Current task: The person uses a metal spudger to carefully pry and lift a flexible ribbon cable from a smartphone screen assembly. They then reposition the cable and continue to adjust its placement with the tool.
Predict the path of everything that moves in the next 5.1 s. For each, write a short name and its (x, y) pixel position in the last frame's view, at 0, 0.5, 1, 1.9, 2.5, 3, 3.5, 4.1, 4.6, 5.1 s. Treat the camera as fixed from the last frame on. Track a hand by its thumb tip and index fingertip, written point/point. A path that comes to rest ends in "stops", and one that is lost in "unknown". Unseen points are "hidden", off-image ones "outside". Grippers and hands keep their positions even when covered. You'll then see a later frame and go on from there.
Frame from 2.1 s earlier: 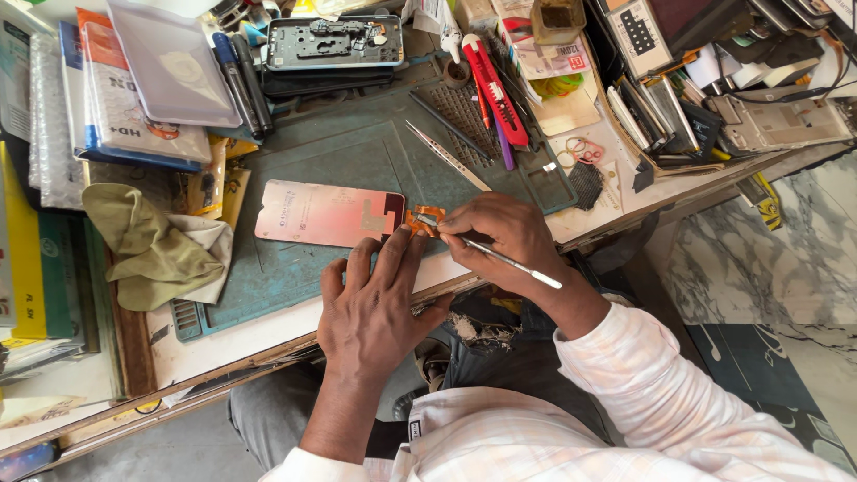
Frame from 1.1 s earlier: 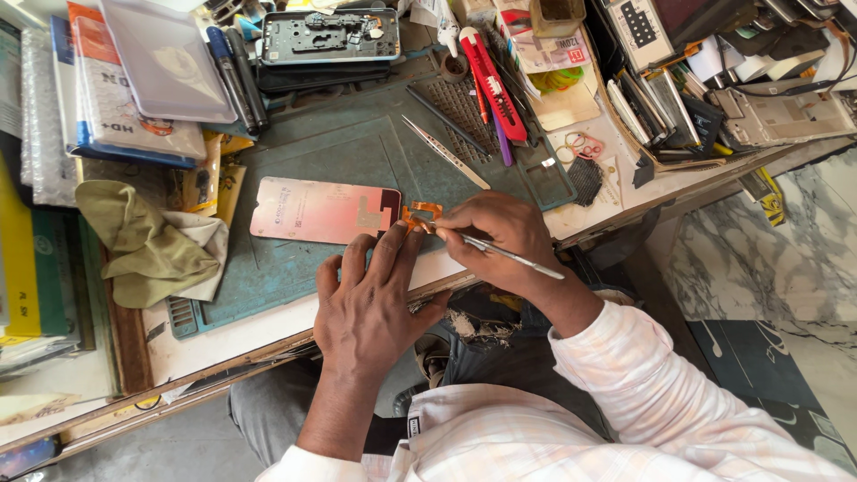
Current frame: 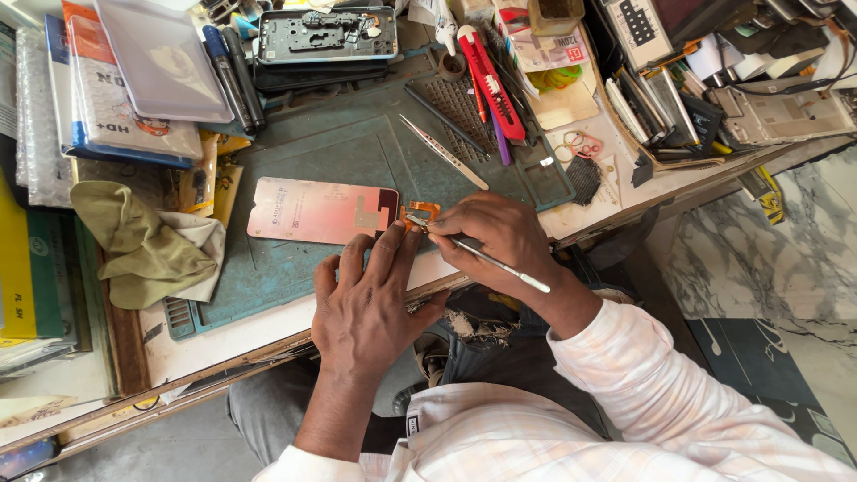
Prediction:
metal spudger: (481, 256) (482, 254) (485, 250) (484, 246) (481, 251) (483, 246) (488, 245) (496, 237) (515, 256) (543, 197)
left hand: (440, 302)/(410, 228) (439, 302)/(411, 229) (441, 300)/(412, 228) (441, 300)/(410, 229) (441, 299)/(410, 229) (439, 299)/(409, 227) (440, 300)/(409, 228) (442, 298)/(410, 223) (422, 266)/(397, 241) (411, 286)/(386, 294)
right hand: (437, 240)/(441, 228) (438, 238)/(442, 226) (441, 236)/(445, 224) (438, 233)/(443, 222) (436, 237)/(440, 225) (437, 232)/(443, 223) (438, 229)/(442, 217) (450, 224)/(448, 209) (455, 268)/(455, 254) (500, 183)/(489, 177)

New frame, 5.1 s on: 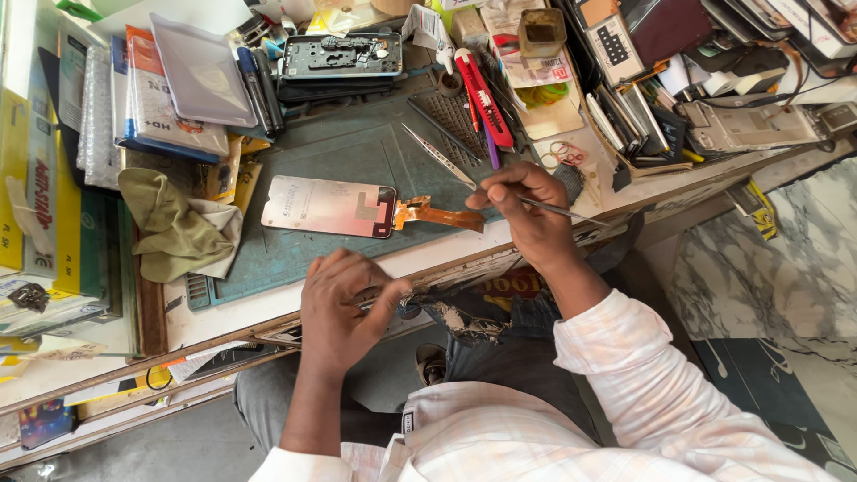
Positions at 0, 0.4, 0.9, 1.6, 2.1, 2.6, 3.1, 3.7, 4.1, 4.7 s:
metal spudger: (534, 204) (502, 206) (488, 215) (521, 186) (515, 198) (501, 227) (518, 217) (515, 224) stops
left hand: (409, 283)/(385, 290) (410, 303)/(401, 300) (417, 313)/(405, 304) (413, 300)/(405, 293) (425, 255)/(412, 246) (440, 240)/(428, 201) (431, 226)/(432, 213) (406, 232)/(412, 214) stops
right hand: (494, 190)/(485, 184) (457, 196)/(449, 182) (452, 216)/(443, 191) (487, 187)/(479, 171) (475, 206)/(469, 188) (466, 230)/(460, 220) (480, 217)/(475, 204) (470, 223)/(464, 215) stops

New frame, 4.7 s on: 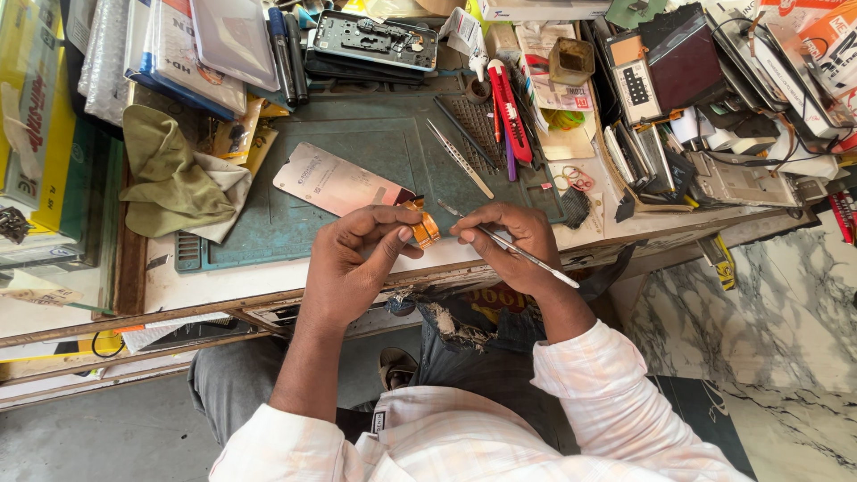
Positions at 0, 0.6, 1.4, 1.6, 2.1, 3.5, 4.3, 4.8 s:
left hand: (408, 231)/(416, 218) (409, 233)/(417, 220) (412, 236)/(419, 224) (415, 236)/(421, 223) (418, 240)/(424, 226) (424, 250)/(428, 232) stops
right hand: (462, 236)/(461, 226) (463, 236)/(461, 228) (484, 219)/(463, 214) (462, 231)/(456, 220) (452, 244)/(452, 222) (451, 259)/(456, 234) stops

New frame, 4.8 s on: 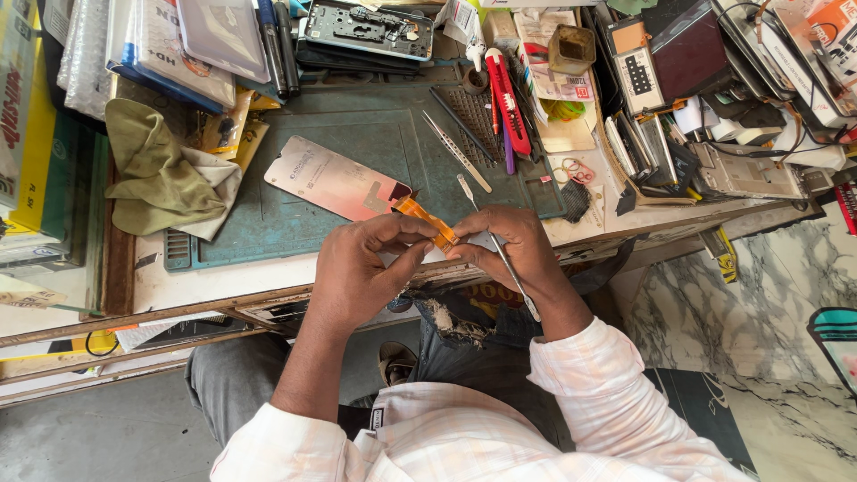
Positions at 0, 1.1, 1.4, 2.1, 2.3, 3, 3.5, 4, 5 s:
metal spudger: (497, 245) (496, 249) (496, 249) (495, 253) (494, 254) (501, 249) (516, 241) (503, 235) (499, 242)
phone screen with orange ribbon cable: (337, 181) (337, 182) (337, 182) (337, 182) (336, 182) (336, 180) (337, 179) (338, 180) (382, 154)
left hand: (426, 248)/(427, 232) (426, 249)/(429, 234) (429, 249)/(431, 228) (422, 251)/(435, 220) (416, 247)/(432, 211) (409, 224)/(404, 211) (407, 228)/(401, 218) (420, 229)/(389, 194) (366, 221)/(355, 140)
right hand: (450, 257)/(457, 234) (449, 254)/(456, 237) (448, 253)/(456, 239) (450, 256)/(461, 246) (452, 258)/(462, 249) (457, 260)/(466, 247) (468, 240)/(470, 231) (460, 232)/(461, 216) (459, 243)/(459, 226)

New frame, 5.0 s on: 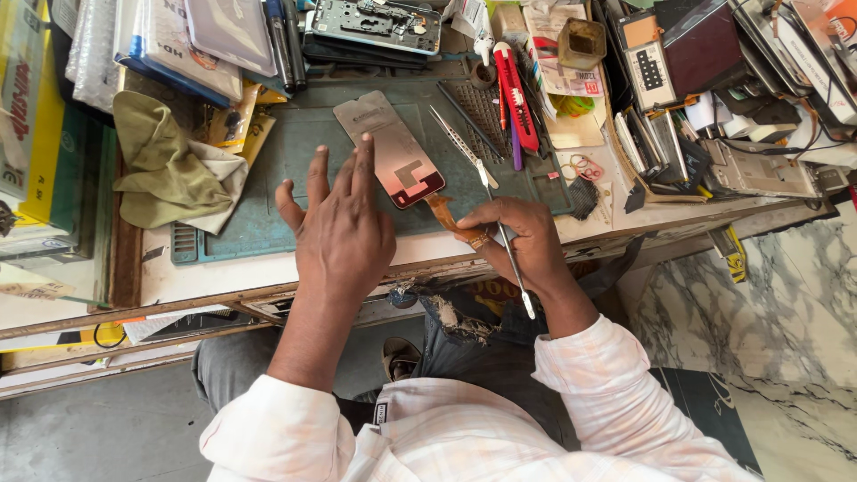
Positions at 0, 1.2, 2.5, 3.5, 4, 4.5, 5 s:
left hand: (372, 216)/(361, 135) (422, 273)/(423, 230) (415, 281)/(432, 229) (414, 283)/(431, 227) (414, 286)/(431, 228) stops
right hand: (464, 240)/(465, 222) (493, 231)/(467, 221) (456, 225)/(454, 212) (453, 234)/(448, 208) stops

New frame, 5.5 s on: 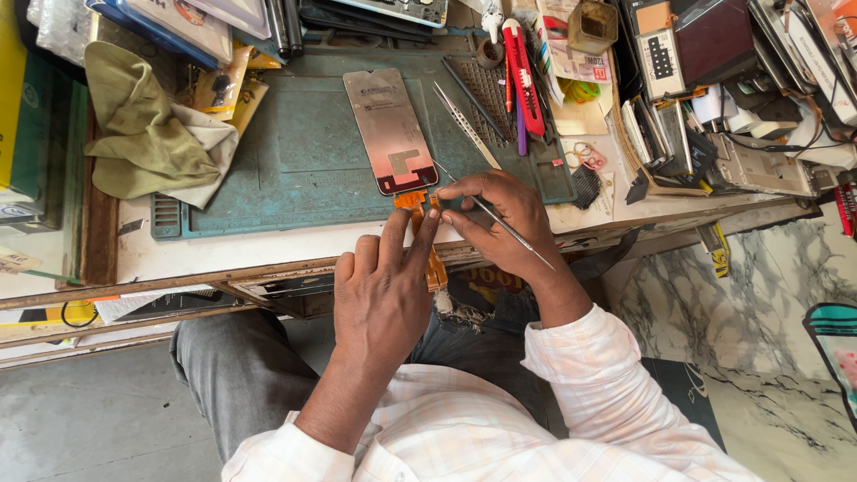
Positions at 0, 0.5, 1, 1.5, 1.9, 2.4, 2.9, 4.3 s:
left hand: (407, 281)/(428, 213) (411, 283)/(427, 212) (455, 285)/(429, 212) (445, 282)/(426, 213) (423, 284)/(425, 214) (412, 288)/(425, 215) (412, 287)/(427, 214) (415, 282)/(426, 213)

